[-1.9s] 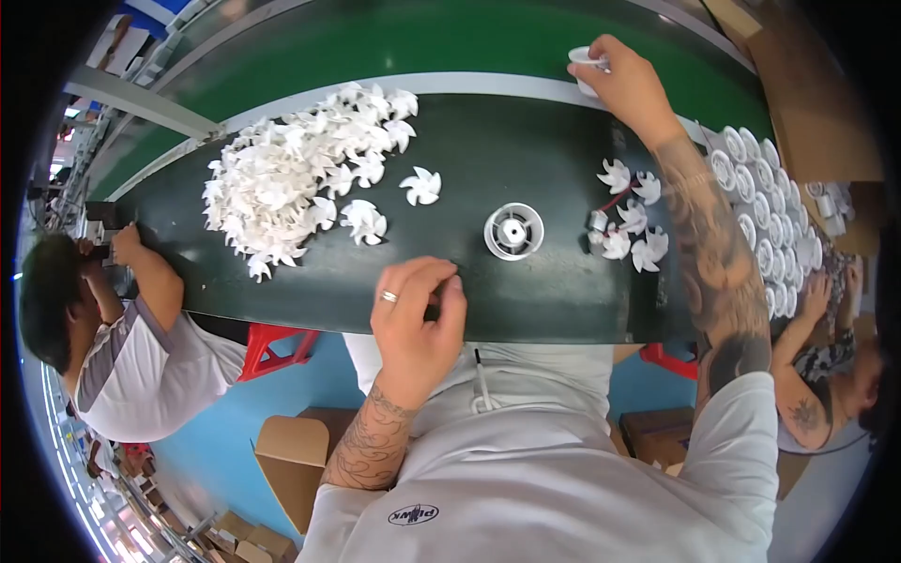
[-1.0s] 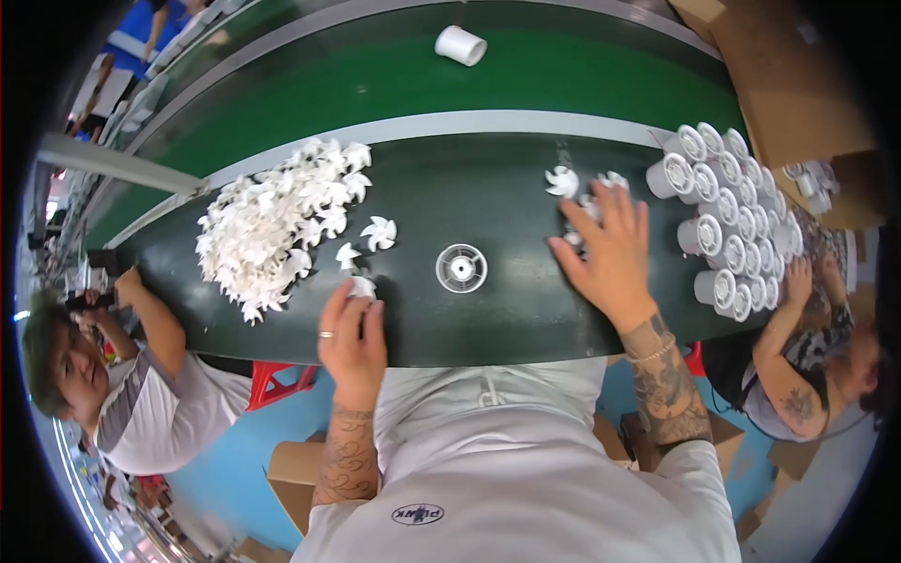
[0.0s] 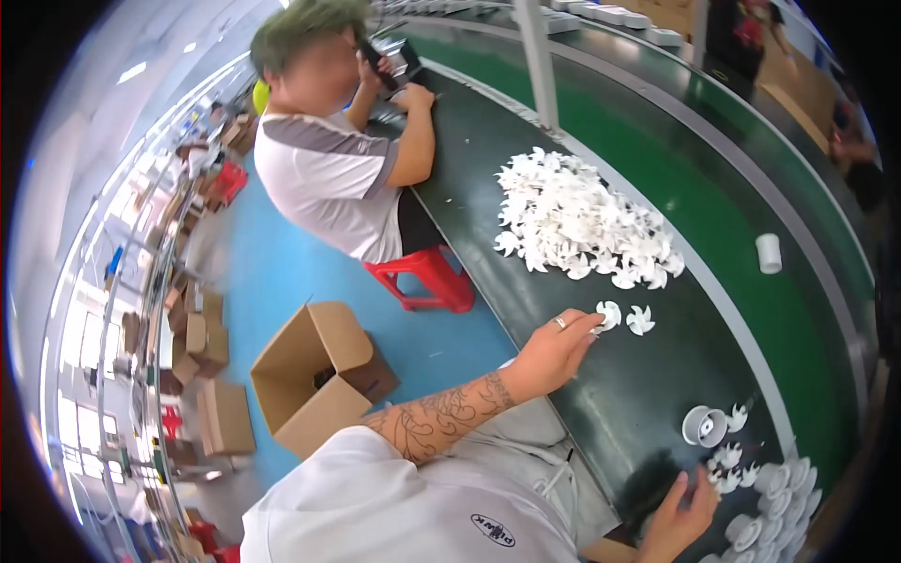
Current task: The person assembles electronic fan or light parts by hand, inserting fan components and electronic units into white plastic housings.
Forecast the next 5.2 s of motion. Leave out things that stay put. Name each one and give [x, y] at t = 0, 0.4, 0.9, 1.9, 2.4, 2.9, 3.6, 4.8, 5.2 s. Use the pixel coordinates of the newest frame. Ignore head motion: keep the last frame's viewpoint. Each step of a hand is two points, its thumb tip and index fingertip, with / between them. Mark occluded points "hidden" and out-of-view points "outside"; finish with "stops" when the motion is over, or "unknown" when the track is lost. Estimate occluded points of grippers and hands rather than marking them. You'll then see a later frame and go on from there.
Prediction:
small white fan blade: [595, 328] [594, 325] [598, 345] [607, 363] [607, 365] [605, 363] [603, 357] [617, 344] [609, 326]
left hand: [591, 340]/[601, 318] [590, 334]/[596, 317] [594, 355]/[599, 338] [599, 373]/[604, 357] [600, 375]/[604, 359] [599, 373]/[603, 356] [598, 368]/[601, 353] [614, 357]/[616, 345] [600, 324]/[601, 323]
right hand: [686, 472]/[694, 465] [668, 469]/[674, 463] [663, 447]/[683, 426] [670, 441]/[680, 436] [673, 441]/[681, 438] [674, 441]/[681, 438] [679, 459]/[685, 458] [685, 512]/[694, 505] [681, 504]/[689, 497]

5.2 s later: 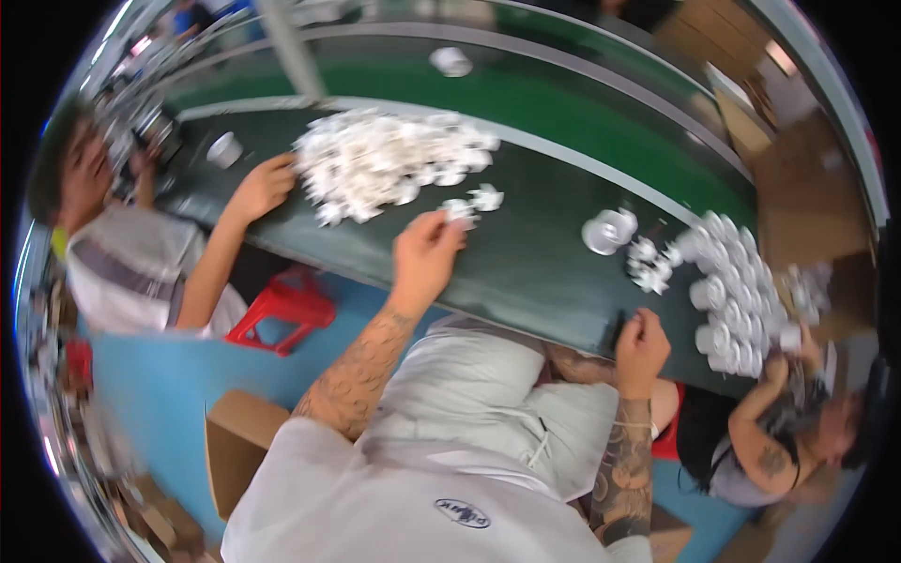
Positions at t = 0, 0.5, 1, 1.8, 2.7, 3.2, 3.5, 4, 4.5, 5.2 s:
white plastic cylindrical housing: [708, 293] [701, 294] [661, 344] [662, 302] [589, 206] [635, 189] [600, 162] [608, 159] [611, 179] [610, 206]
small white fan blade: [459, 221] [464, 251] [484, 264] [447, 248] [586, 267] [625, 211] [591, 189] hidden hidden [538, 186]
left hand: [450, 224]/[450, 224] [455, 255]/[453, 252] [477, 271]/[476, 259] [448, 252]/[449, 249] [563, 267]/[565, 240] [605, 227]/[598, 220] [579, 210]/[571, 201] [578, 176]/[571, 175] [575, 181]/[570, 185] [535, 197]/[545, 188]
right hand: [633, 315]/[634, 306] [687, 302]/[711, 292] [647, 343]/[663, 339] [694, 302]/[669, 276] [620, 201]/[592, 166] [643, 216]/[595, 178] [613, 188]/[574, 161] [610, 180]/[606, 162] [636, 193]/[637, 172] [639, 198]/[598, 182]

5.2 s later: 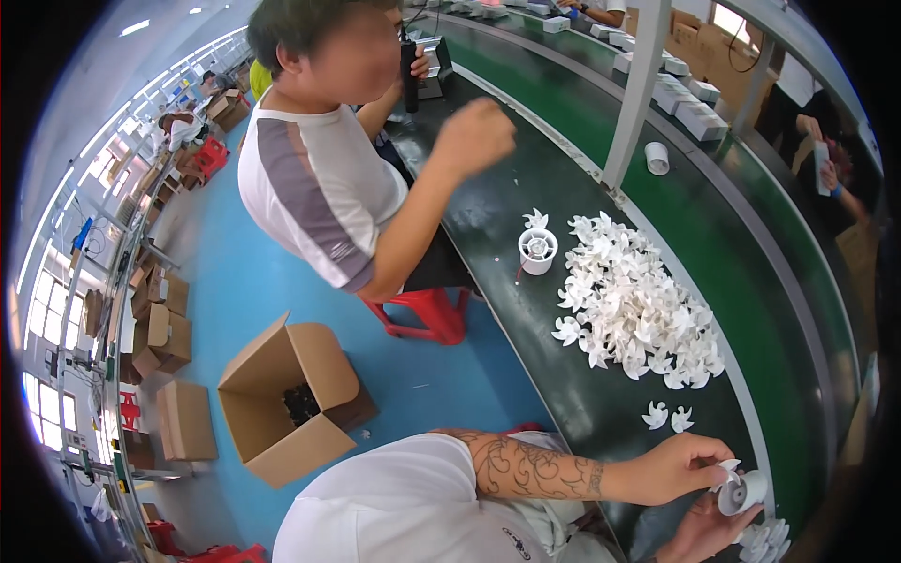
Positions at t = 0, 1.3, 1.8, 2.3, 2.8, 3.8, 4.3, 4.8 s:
white plastic cylindrical housing: [742, 491] [736, 450] [733, 447] [750, 461] [720, 536] [810, 423] [805, 372] [805, 372]
white plastic housing with red wire: [756, 533] [756, 533] [756, 533] [756, 533] [756, 533] [756, 533] [745, 535] [669, 552]
small white fan blade: [729, 469] [712, 463] [712, 458] hidden hidden hidden hidden hidden
left hand: [721, 478]/[730, 471] [702, 459]/[717, 454] [705, 457]/[709, 446] [685, 466]/[695, 441] [669, 516]/[690, 497] [653, 457]/[673, 449] [639, 439]/[662, 426] [623, 426]/[643, 415]
right hand: [761, 507]/[753, 473] [746, 461]/[729, 434] [746, 457]/[731, 446] [722, 465]/[716, 470] [701, 529]/[692, 528] [776, 418]/[794, 401] [734, 539]/[750, 543] [650, 555]/[673, 557]

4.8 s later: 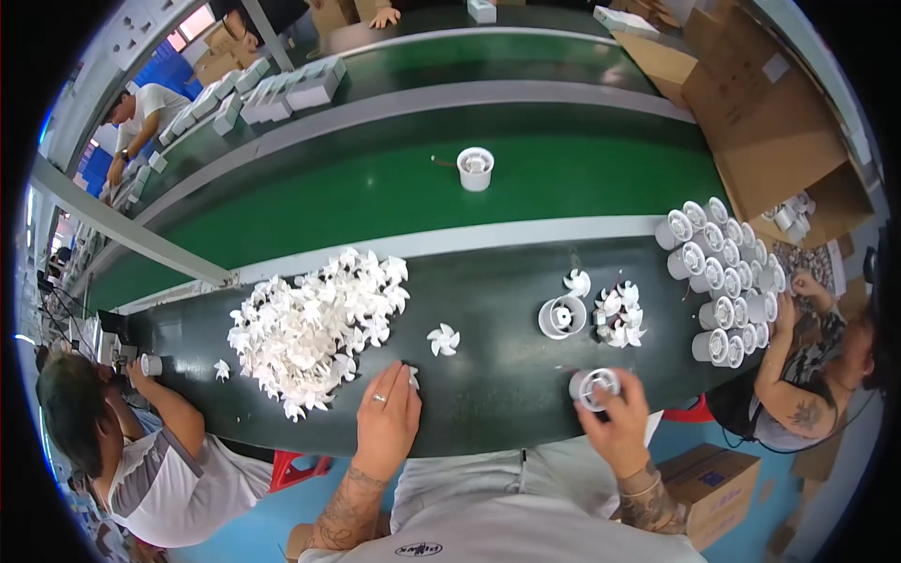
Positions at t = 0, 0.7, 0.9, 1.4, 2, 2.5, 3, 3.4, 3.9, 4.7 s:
white plastic housing with red wire: [595, 388] [585, 385] [585, 372] [526, 371] [528, 357] [533, 348] [524, 367] [519, 365] stops
small white fan blade: [411, 377] [397, 377] [428, 366] [465, 380] [475, 370] [520, 387] [521, 395] [515, 392] [497, 391] hidden
left hand: [412, 395]/[408, 374] [398, 388]/[396, 371] [423, 371]/[425, 353] [455, 388]/[460, 372] [475, 380]/[478, 357] [501, 392]/[506, 377] [509, 402]/[516, 383] [495, 396]/[496, 382] [501, 398]/[487, 391] [495, 388]/[476, 378]
right hand: [587, 406]/[602, 390] [571, 399]/[591, 387] [582, 380]/[594, 368] [532, 369]/[536, 365] [554, 347]/[540, 344] [574, 324]/[532, 319] [567, 340]/[524, 335] [563, 340]/[521, 333] [557, 350]/[523, 344] [553, 344]/[514, 333]

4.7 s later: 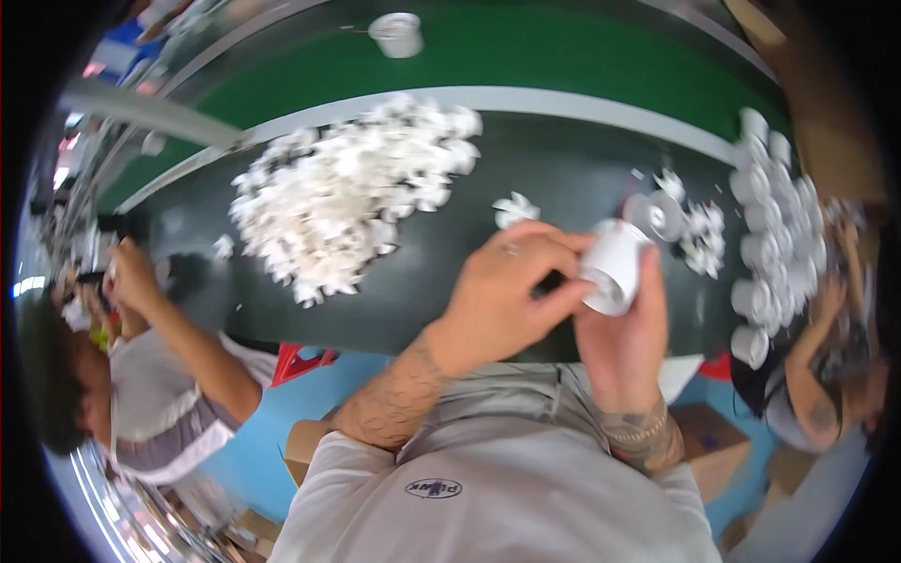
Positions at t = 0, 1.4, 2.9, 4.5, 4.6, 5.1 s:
white plastic housing with red wire: [612, 265] [596, 269] hidden [593, 288] [612, 324] [591, 304]
left hand: [589, 290]/[572, 272] [567, 296]/[568, 234] [525, 325]/[534, 284] [584, 306]/[573, 241] [596, 343]/[601, 276] [587, 329]/[607, 276]
right hand: [659, 253]/[613, 227] [648, 250]/[590, 228] [546, 312]/[549, 303] [669, 298]/[639, 272] [651, 283]/[598, 260] [638, 291]/[587, 273]

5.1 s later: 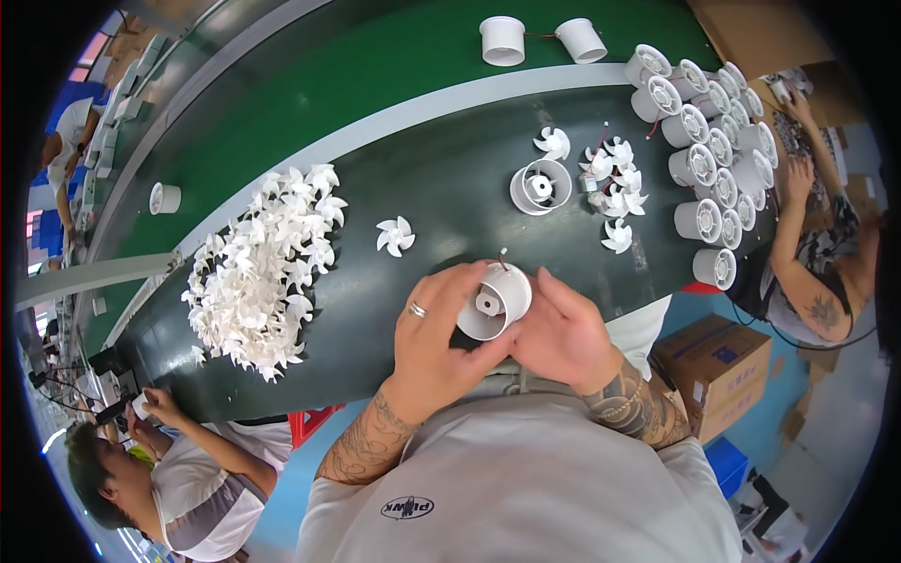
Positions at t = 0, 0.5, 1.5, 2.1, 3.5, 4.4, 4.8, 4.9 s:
white plastic housing with red wire: [493, 300] [488, 294] [472, 299] [477, 297] [457, 293] [535, 265] [525, 282] [522, 280]
small metal motor with red wire: hidden [521, 291] [505, 297] [503, 285] hidden hidden hidden hidden
left hand: [499, 324]/[487, 273] [467, 322]/[470, 259] [450, 323]/[456, 256] [449, 319]/[466, 257] [473, 324]/[436, 271] [451, 300]/[452, 291] stops
right hand: [544, 264]/[483, 267] [528, 312]/[524, 270] [517, 305]/[506, 277] [516, 300]/[517, 281] [473, 291]/[460, 254] [545, 274]/[536, 254] [518, 301]/[527, 272] [511, 302]/[523, 269]

